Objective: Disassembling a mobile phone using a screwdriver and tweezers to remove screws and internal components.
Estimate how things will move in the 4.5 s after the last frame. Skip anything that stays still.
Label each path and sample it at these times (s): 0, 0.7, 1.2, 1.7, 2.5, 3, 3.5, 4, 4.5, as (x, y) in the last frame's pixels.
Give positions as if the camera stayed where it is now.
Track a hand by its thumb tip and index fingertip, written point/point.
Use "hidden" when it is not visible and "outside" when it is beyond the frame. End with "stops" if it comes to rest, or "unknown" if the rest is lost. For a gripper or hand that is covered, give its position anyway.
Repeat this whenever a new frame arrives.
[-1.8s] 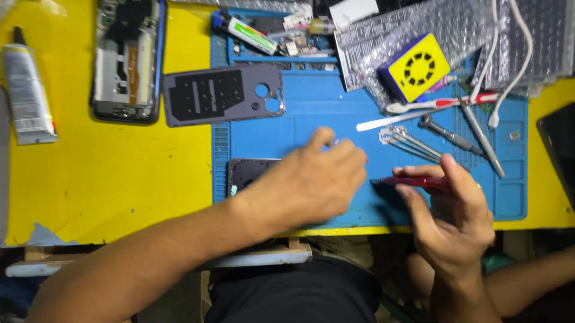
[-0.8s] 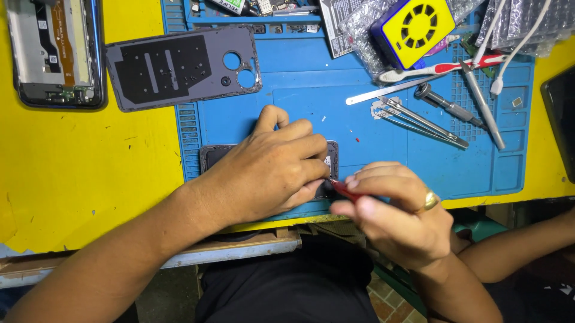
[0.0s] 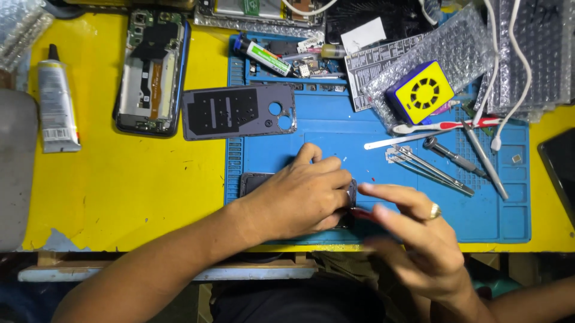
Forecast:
red precision screwdriver: (367, 215) (367, 222) (371, 220) (416, 196) (415, 203) (405, 199) (383, 204) (386, 197) (379, 202)
left hand: (343, 218)/(333, 208) (343, 213)/(332, 209) (345, 208)/(332, 207) (357, 193)/(337, 212) (354, 203)/(343, 205) (246, 115)/(233, 111) (229, 104)/(220, 100) (236, 107)/(236, 106) (367, 212)/(386, 205)
right hand: (367, 246)/(378, 212) (380, 236)/(380, 224) (384, 241)/(384, 231) (413, 204)/(446, 182) (399, 209)/(449, 185) (391, 204)/(436, 183) (380, 209)/(407, 203) (392, 204)/(395, 192) (385, 215)/(390, 207)

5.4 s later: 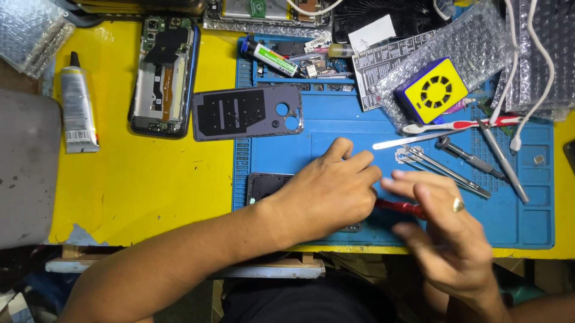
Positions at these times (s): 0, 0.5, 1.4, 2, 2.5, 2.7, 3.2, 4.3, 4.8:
red precision screwdriver: (400, 207) (435, 193) (393, 199) (383, 193) (376, 195) (369, 200) (370, 201) (412, 216) (416, 194)
left hand: (362, 193)/(352, 204) (378, 194)/(368, 196) (348, 195)/(336, 192) (350, 202)/(342, 193) (347, 200)/(339, 196) (348, 201)/(339, 196) (350, 201)/(339, 194) (357, 175)/(341, 198) (325, 132)/(308, 130)
right hand: (402, 226)/(418, 200) (428, 198)/(463, 175) (380, 204)/(413, 185) (386, 211)/(393, 190) (388, 208)/(386, 189) (383, 214)/(384, 200) (382, 222)/(388, 203) (417, 218)/(445, 201) (414, 197)/(454, 172)

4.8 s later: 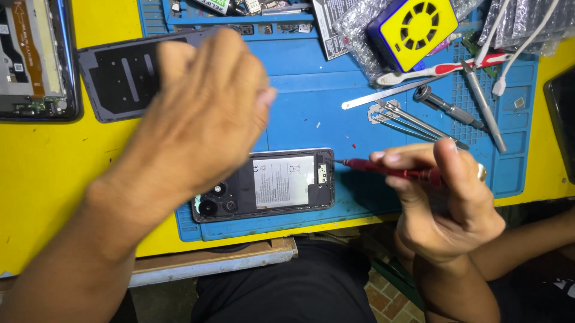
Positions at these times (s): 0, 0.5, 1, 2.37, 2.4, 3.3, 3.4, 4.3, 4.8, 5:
red precision screwdriver: (395, 170) (376, 156) (337, 159) (348, 169) (352, 175) (391, 176) (412, 179) (373, 156) (345, 166) (338, 158)
black phone with exposed white battery: (263, 186) (263, 186) (263, 186) (258, 200) (258, 199) (260, 193) stops
left hand: (276, 97)/(252, 95) (159, 56)/(143, 59) (160, 67)/(170, 77) (313, 177)/(313, 156) (313, 174)/(311, 158) (308, 152)/(303, 169) (314, 151)/(310, 168) (201, 94)/(195, 83) (186, 82)/(182, 79) (284, 143)/(292, 120)
right hand: (393, 171)/(447, 143) (373, 155)/(420, 127) (338, 184)/(363, 145) (336, 213)/(350, 174) (350, 204)/(353, 172) (401, 187)/(417, 177) (414, 185)/(455, 165) (360, 167)/(399, 136) (345, 186)/(358, 158) (350, 183)/(348, 146)

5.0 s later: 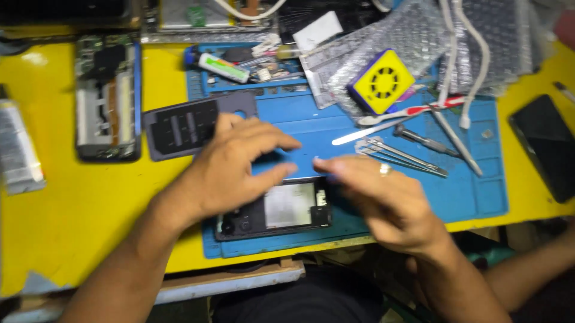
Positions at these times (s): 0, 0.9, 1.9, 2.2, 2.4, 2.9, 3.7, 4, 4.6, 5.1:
red precision screwdriver: (331, 177) (338, 178) (336, 178) (342, 179) (346, 182) (352, 182) (348, 180) (347, 178) (349, 171) (372, 197)
gold phone with pink sticker: hidden hidden (541, 46) (555, 54) (556, 74) (563, 96) (571, 97) (569, 97) (531, 97) (516, 125)
left hand: (292, 169)/(298, 153) (332, 187)/(345, 176) (331, 186)/(343, 175) (334, 188)/(348, 176) (336, 190)/(352, 178) (338, 187)/(350, 179) (336, 188)/(350, 176) (336, 187)/(351, 175) (337, 183)/(350, 166) (345, 204)/(358, 194)
right hand: (343, 197)/(335, 167) (555, 62)/(573, 34) (513, 65)/(570, 15) (515, 76)/outside (526, 91)/outside outside outside outside (537, 118)/(550, 95) (391, 224)/(403, 174)

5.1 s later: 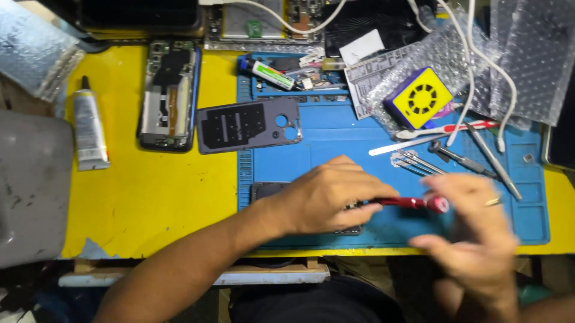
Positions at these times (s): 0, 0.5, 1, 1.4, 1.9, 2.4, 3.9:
red precision screwdriver: (406, 203) (449, 188) (449, 190) (447, 189) (447, 190) (452, 191) (455, 208)
black phone with exposed white battery: (305, 208) (312, 209) (279, 135) (272, 130) (265, 135) (277, 120) (296, 210)
left hand: (379, 208)/(392, 198) (311, 240)/(326, 192) (248, 127)/(298, 117) (238, 116)/(296, 113) (240, 121)/(287, 108) (249, 118)/(254, 94) (246, 172)/(248, 116)
right hand: (423, 231)/(439, 184) (463, 189)/(461, 185) (465, 188)/(461, 185) (463, 186)/(460, 182) (463, 185)/(461, 181) (468, 187)/(463, 181) (477, 188)/(460, 182)

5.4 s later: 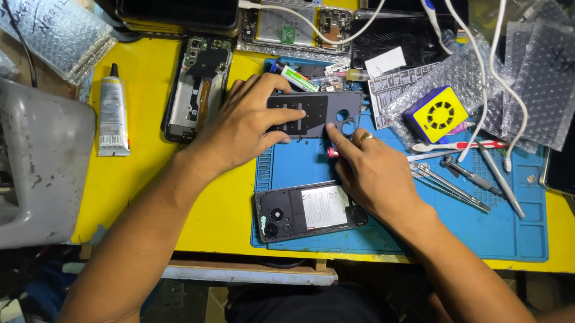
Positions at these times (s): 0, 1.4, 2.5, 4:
red precision screwdriver: (334, 153) (392, 183) (401, 224) (454, 216)
phone back cover, lilac outside and dark gray inside: (310, 115) (326, 154) (395, 174) (318, 210)
left hand: (286, 140)/(300, 112) (279, 158)/(284, 160) (315, 170)/(287, 121) (317, 187)/(325, 183)
right hand: (340, 161)/(331, 124) (381, 177)/(364, 154) (367, 210)/(362, 209) (422, 203)/(413, 197)

